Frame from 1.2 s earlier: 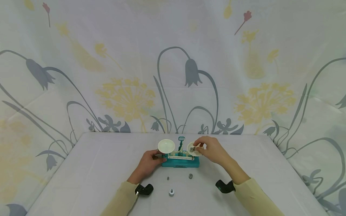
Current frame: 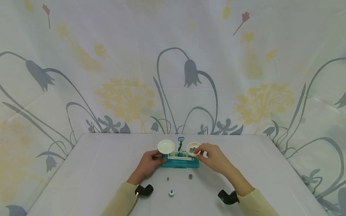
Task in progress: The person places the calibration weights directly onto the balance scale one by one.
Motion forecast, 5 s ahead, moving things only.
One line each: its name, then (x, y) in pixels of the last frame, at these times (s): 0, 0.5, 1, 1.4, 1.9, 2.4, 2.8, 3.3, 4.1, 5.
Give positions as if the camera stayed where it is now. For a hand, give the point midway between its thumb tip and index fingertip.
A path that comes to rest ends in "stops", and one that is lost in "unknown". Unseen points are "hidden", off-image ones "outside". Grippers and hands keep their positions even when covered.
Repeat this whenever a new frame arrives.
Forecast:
right hand: (196, 155) (197, 158) (196, 163) (195, 167) (194, 171) (193, 173) (192, 174) (192, 176) stops

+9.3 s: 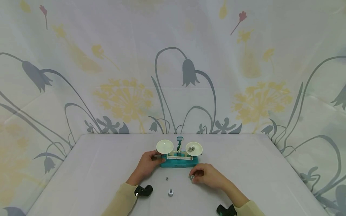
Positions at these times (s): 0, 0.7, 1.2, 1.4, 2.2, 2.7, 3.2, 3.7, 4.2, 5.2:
medium silver calibration weight: (192, 177) (193, 176) (193, 176) (193, 176) (193, 175) (193, 175) (194, 174) (195, 172) (196, 171) (200, 164)
right hand: (192, 178) (192, 177) (193, 176) (194, 176) (194, 175) (195, 175) (195, 174) (196, 173) (197, 171) (200, 164)

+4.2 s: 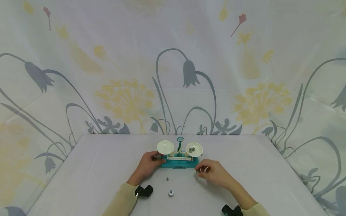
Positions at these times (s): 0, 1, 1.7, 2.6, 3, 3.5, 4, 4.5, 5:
medium silver calibration weight: (196, 172) (200, 165) (203, 159) (203, 155) (203, 152) (201, 149) (199, 147) (196, 148) (195, 151)
right hand: (198, 171) (200, 164) (203, 159) (204, 155) (203, 152) (202, 149) (199, 148) (197, 148) (196, 150)

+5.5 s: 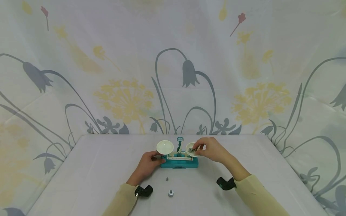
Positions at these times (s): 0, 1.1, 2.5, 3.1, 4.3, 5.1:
right hand: (196, 151) (196, 151) (204, 146) (207, 147) (202, 154) (197, 158)

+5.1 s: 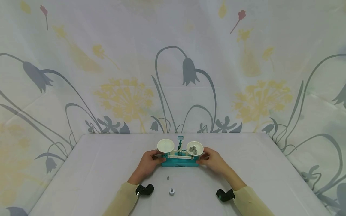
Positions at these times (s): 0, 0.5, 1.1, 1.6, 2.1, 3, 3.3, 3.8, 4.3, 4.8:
left hand: (167, 157) (167, 156) (167, 155) (166, 155) (161, 155) (162, 164) (164, 167) (168, 171) (170, 175) (171, 175)

